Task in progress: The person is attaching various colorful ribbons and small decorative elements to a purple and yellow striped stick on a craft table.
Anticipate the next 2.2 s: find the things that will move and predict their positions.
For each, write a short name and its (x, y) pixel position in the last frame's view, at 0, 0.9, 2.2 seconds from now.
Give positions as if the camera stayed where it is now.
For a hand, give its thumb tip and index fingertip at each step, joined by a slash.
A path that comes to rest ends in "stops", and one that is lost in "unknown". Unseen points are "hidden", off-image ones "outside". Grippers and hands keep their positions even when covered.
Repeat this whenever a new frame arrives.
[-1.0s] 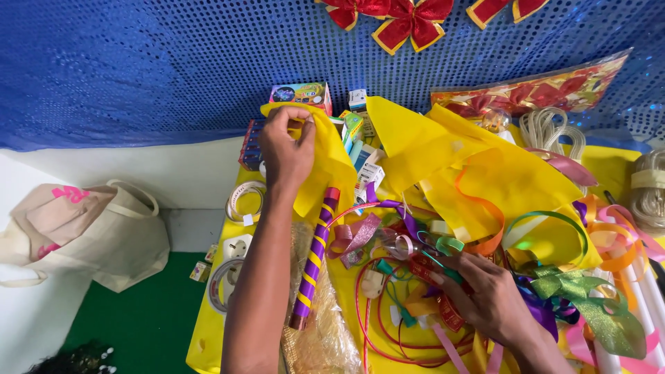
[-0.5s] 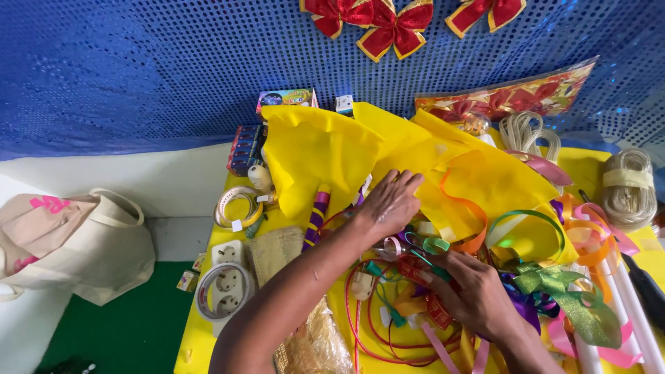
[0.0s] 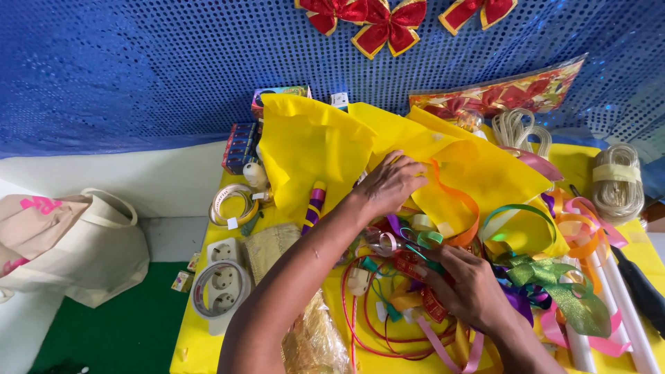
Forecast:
left hand: (399, 188)/(424, 183) (418, 199)/(440, 174) (387, 234)/(401, 219)
right hand: (421, 271)/(424, 260) (419, 270)/(423, 263) (425, 261)/(430, 233)

